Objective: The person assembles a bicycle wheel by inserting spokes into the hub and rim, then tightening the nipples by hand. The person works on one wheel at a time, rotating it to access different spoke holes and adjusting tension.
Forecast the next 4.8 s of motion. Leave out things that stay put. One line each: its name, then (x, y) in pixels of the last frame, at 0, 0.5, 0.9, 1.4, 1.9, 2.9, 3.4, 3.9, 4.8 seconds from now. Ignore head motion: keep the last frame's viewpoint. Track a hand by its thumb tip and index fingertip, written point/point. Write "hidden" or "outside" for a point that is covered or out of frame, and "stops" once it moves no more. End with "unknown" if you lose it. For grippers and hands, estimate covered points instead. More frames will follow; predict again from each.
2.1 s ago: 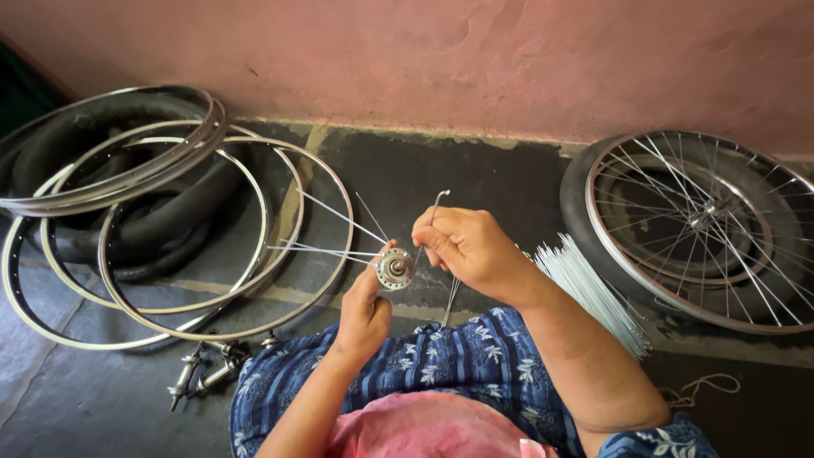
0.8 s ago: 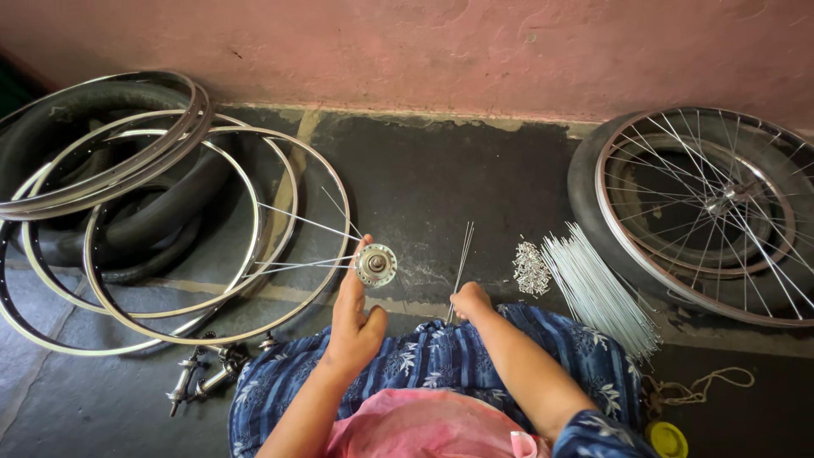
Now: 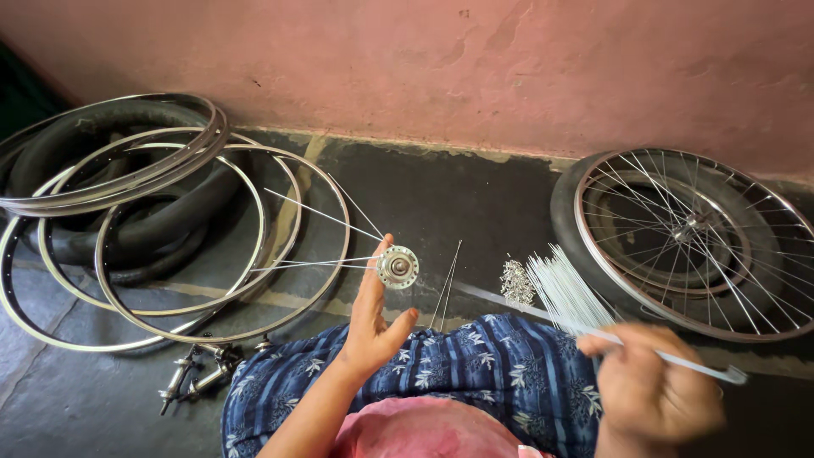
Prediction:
silver wheel hub with spokes: (397, 267) (401, 276) (405, 278) (406, 276) (390, 268) (394, 275) (398, 291) (400, 293) (404, 293)
metal spoke: (598, 333) (595, 378) (584, 354) hidden hidden hidden hidden hidden hidden
metal spoke: (444, 288) (444, 288) (444, 288) (444, 288) (444, 288) (602, 302) (590, 376) (582, 380) hidden
left hand: (410, 311)/(393, 249) (408, 314)/(395, 254) (410, 316)/(398, 253) (412, 319)/(397, 252) (398, 307)/(383, 246) (418, 304)/(387, 252) (419, 311)/(393, 265) (418, 311)/(393, 267) (421, 311)/(398, 269)
right hand: (630, 329)/(610, 326) (654, 393)/(645, 376) (628, 345)/(605, 341) (470, 277)/(462, 251) (440, 312)/(435, 311) (652, 309)/(663, 303) (720, 415)/(716, 396) (700, 416)/(705, 396) (449, 302)/(447, 276)

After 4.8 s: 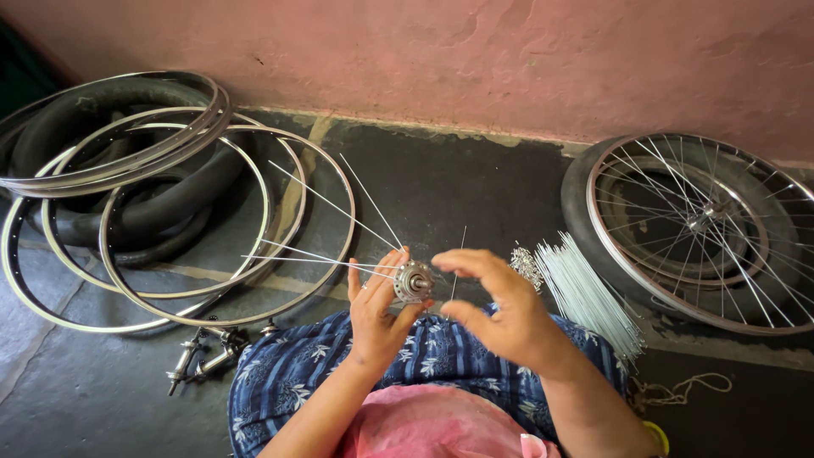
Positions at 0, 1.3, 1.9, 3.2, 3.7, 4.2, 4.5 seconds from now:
silver wheel hub with spokes: (412, 282) (407, 275) (424, 297) (430, 302) (448, 325) (507, 316) (523, 337)
metal spoke: (457, 270) (508, 263) (609, 385) hidden hidden hidden hidden
left hand: (429, 301)/(406, 258) (426, 296)/(401, 249) (440, 314)/(417, 273) (448, 319)/(426, 281) (461, 343)/(450, 299) (452, 387)/(462, 339) (342, 305)/(332, 291)
right hand: (459, 295)/(458, 268) (538, 276)/(541, 272) (738, 450)/(766, 420) (481, 312)/(477, 294) (493, 291)/(479, 280) (536, 278)/(524, 274) (555, 306)/(544, 299)

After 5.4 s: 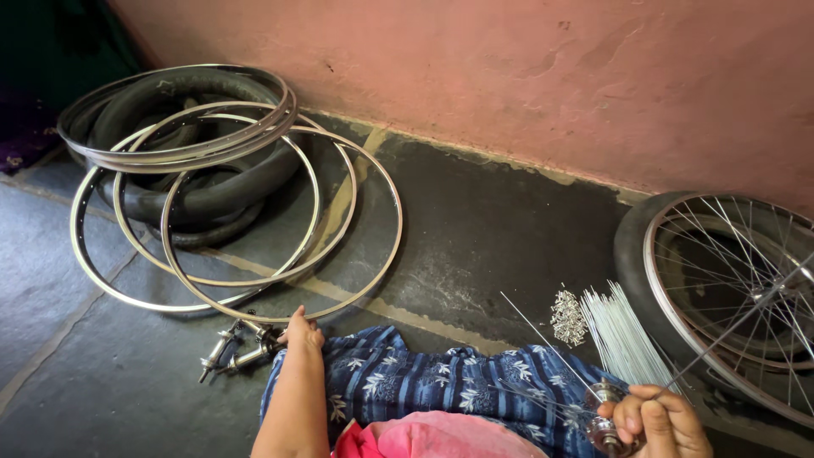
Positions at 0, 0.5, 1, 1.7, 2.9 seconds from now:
silver wheel hub with spokes: (608, 420) (608, 421) (620, 429) (633, 450) (624, 385)
bare metal wheel rim: (282, 223) (305, 236) (322, 243) (354, 242) (507, 215)
left hand: (301, 294)/(274, 338) (299, 304)/(277, 347) (285, 308)/(294, 321) (293, 281)/(289, 287) (467, 287)/(433, 235)
right hand: (653, 408)/(638, 393) (653, 409)/(636, 397) (668, 422)/(649, 410) (670, 434)/(655, 420) (667, 362)/(648, 365)

